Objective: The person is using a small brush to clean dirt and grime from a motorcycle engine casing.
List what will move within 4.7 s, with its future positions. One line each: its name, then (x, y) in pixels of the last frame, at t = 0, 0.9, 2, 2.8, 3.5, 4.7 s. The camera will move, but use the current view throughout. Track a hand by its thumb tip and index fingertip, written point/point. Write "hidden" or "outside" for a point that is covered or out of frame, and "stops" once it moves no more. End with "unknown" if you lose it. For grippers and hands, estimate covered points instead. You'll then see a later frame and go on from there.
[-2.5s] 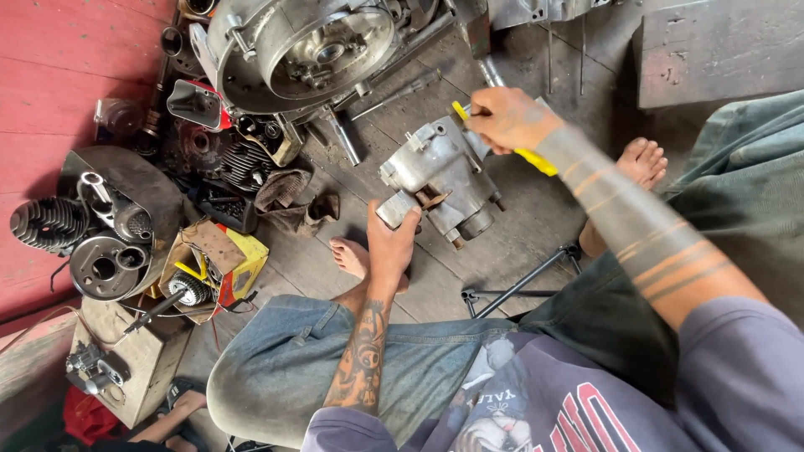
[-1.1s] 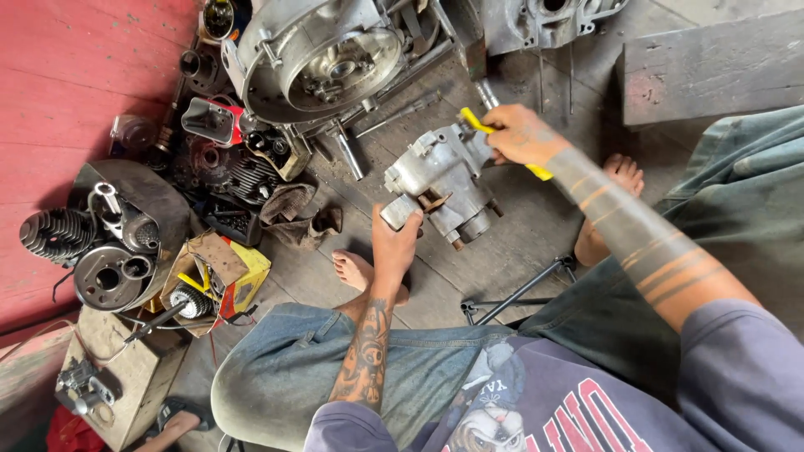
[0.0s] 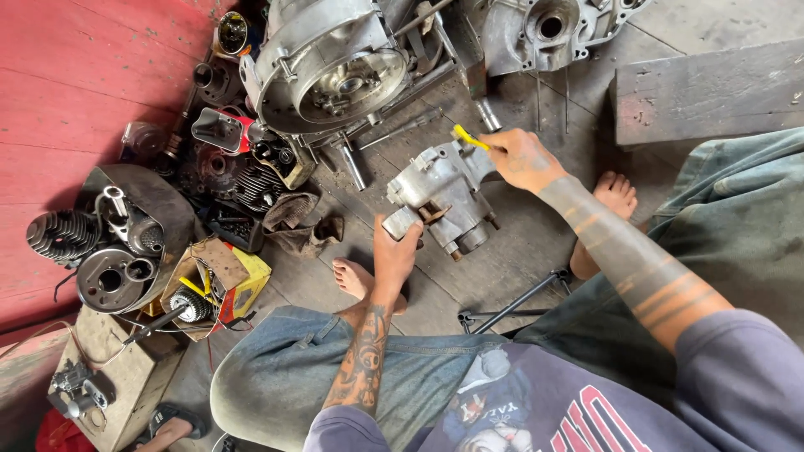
silver engine casing with curved arm: (448, 191) (438, 189) (434, 200) (434, 205) (435, 199) (443, 197)
right hand: (492, 153)/(477, 137) (483, 160)/(469, 142) (485, 159)/(478, 147) stops

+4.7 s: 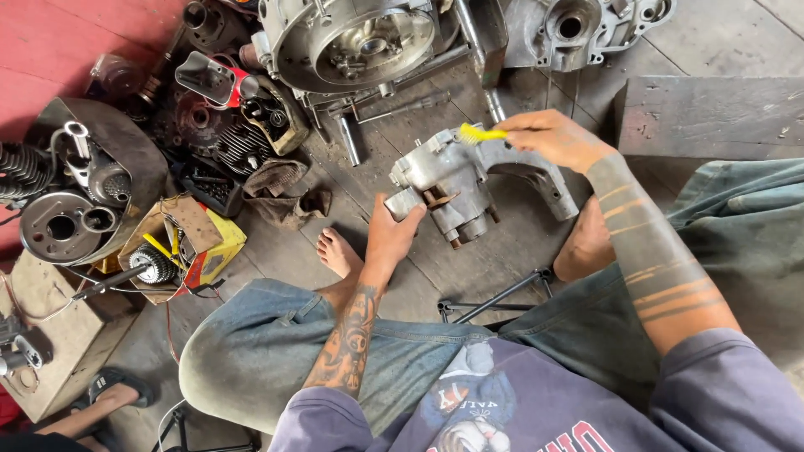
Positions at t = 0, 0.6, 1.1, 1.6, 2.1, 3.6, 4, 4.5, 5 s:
small yellow brush: (513, 133) (523, 141) (510, 140) (495, 154) (521, 133) (479, 166) (477, 163) (487, 162) (506, 147)
right hand: (512, 140)/(501, 134) (511, 144)/(516, 143) (498, 147)/(506, 146) (483, 158)/(486, 153) (503, 137)/(504, 134) (465, 174)/(473, 171) (463, 166)/(470, 171) (462, 157)/(471, 164) (480, 146)/(488, 156)

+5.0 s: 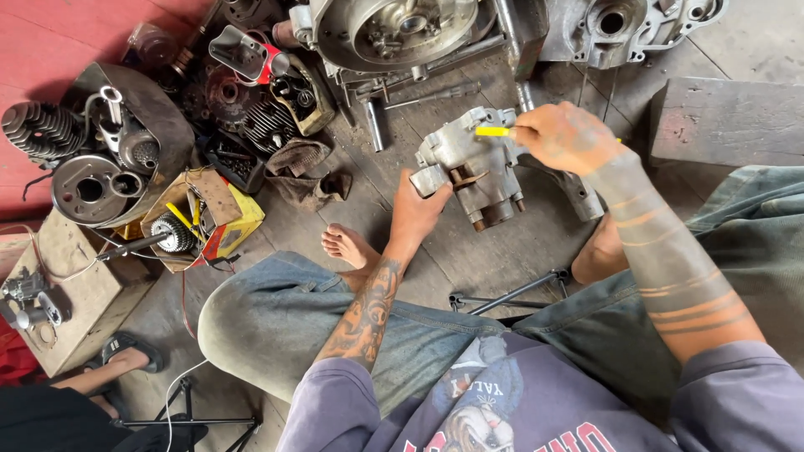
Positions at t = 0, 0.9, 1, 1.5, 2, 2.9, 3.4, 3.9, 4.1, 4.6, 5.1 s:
small yellow brush: (543, 136) (533, 129) (516, 138) (519, 140) (523, 132) (542, 142) (575, 131) (565, 132) (518, 145) (518, 138) (558, 119)
right hand: (516, 133)/(522, 145) (505, 128)/(517, 135) (494, 134)/(508, 141) (494, 136)/(512, 144) (495, 129)/(509, 137) (519, 134)/(527, 143) (544, 126)/(551, 135) (532, 130)/(544, 134) (500, 143)/(508, 151) (505, 139)/(511, 146) (537, 129)/(543, 136)

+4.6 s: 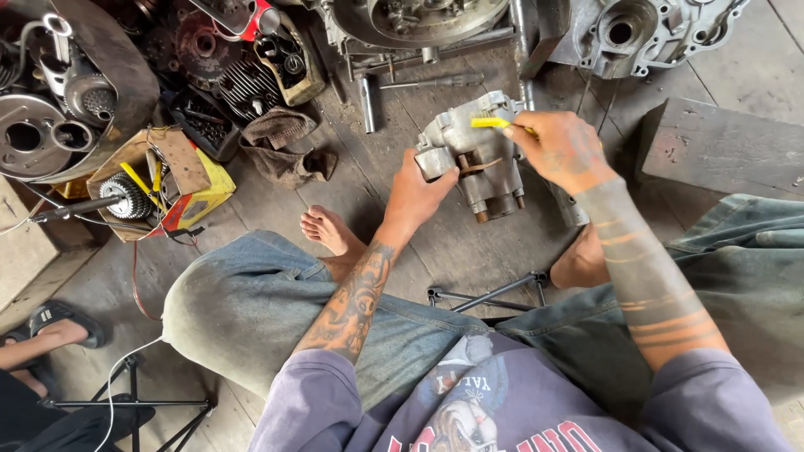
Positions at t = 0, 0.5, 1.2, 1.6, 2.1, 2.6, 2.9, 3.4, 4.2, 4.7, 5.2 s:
silver engine casing with curved arm: (482, 147) (484, 149) (487, 155) (485, 167) (461, 190) (450, 201) (442, 211) (439, 218) (439, 211) (436, 216) (443, 206)
small yellow brush: (533, 131) (572, 117) (576, 124) (581, 141) (569, 140) (550, 154) (537, 153) (534, 165) (549, 161) (540, 177) (569, 160)
left hand: (462, 166)/(427, 156) (454, 169)/(426, 162) (451, 184)/(432, 176) (444, 196)/(430, 188) (409, 231)/(396, 207) (399, 250)/(387, 226) (386, 274)/(378, 252) (371, 256)/(369, 252) (389, 273)/(391, 274) (338, 194)/(330, 184) (387, 267)/(388, 261)
right hand: (520, 130)/(524, 138) (549, 125)/(553, 132) (554, 120)/(554, 136) (556, 135)/(562, 153) (550, 129)/(551, 152) (525, 145)/(544, 167) (513, 151)/(523, 162) (500, 170)/(513, 178) (515, 176)/(530, 183) (506, 187)/(522, 190) (535, 164)/(550, 176)

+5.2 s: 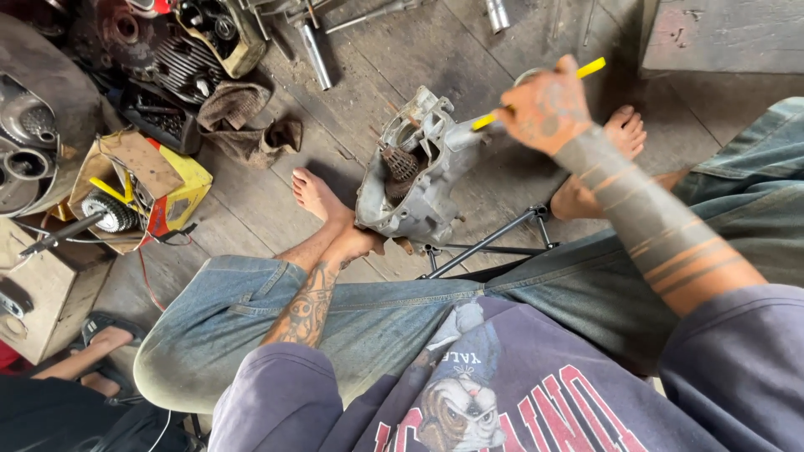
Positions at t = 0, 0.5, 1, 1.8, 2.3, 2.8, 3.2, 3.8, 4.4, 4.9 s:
silver engine casing with curved arm: (422, 171) (425, 163) (432, 147) (431, 143) (430, 143) (433, 142) (433, 145) (434, 140) (444, 146) (441, 141)
small yellow brush: (538, 94) (516, 131) (575, 105) (579, 110) (559, 111) (527, 108) (524, 108) (534, 129) (515, 124) (504, 117)
left hand: (379, 249)/(380, 242) (382, 232)/(377, 217) (382, 225)/(374, 197) (372, 211)/(371, 184) (377, 208)/(373, 181) (378, 208)/(375, 182) (380, 209)/(377, 185) (384, 205)/(381, 180) (396, 201)/(393, 174) (399, 198)/(395, 172)
right hand: (500, 109)/(520, 118) (489, 135)/(507, 140) (535, 109)/(552, 120) (542, 103)/(547, 111) (531, 104)/(537, 109) (504, 108)/(516, 118) (503, 109)/(515, 119) (514, 115)/(527, 136) (505, 104)/(510, 119) (493, 101)/(499, 117)

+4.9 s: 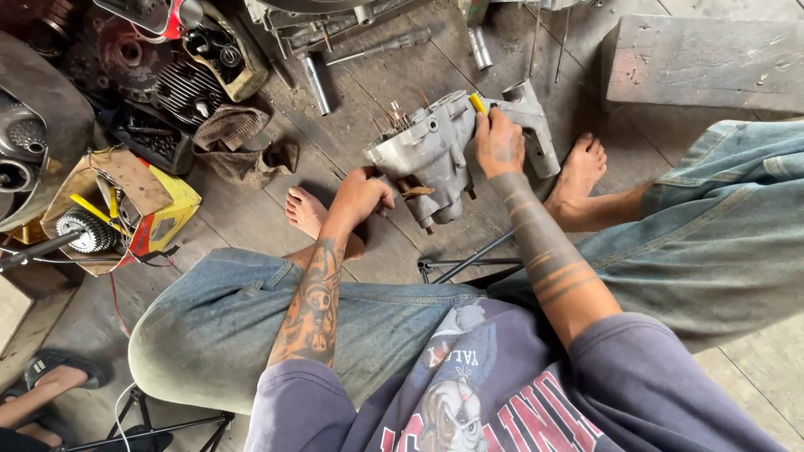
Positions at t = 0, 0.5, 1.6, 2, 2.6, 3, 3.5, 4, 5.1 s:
small yellow brush: (491, 131) (489, 137) (509, 165) (533, 168) (512, 132) (516, 146) (512, 130) (509, 139) (507, 140)
right hand: (482, 115)/(486, 131) (484, 122)/(485, 135) (508, 135)/(504, 155) (523, 136)/(519, 149) (507, 112)/(505, 128) (513, 121)/(512, 137) (508, 114)/(505, 128) (509, 117)/(502, 133) (508, 119)/(501, 142)

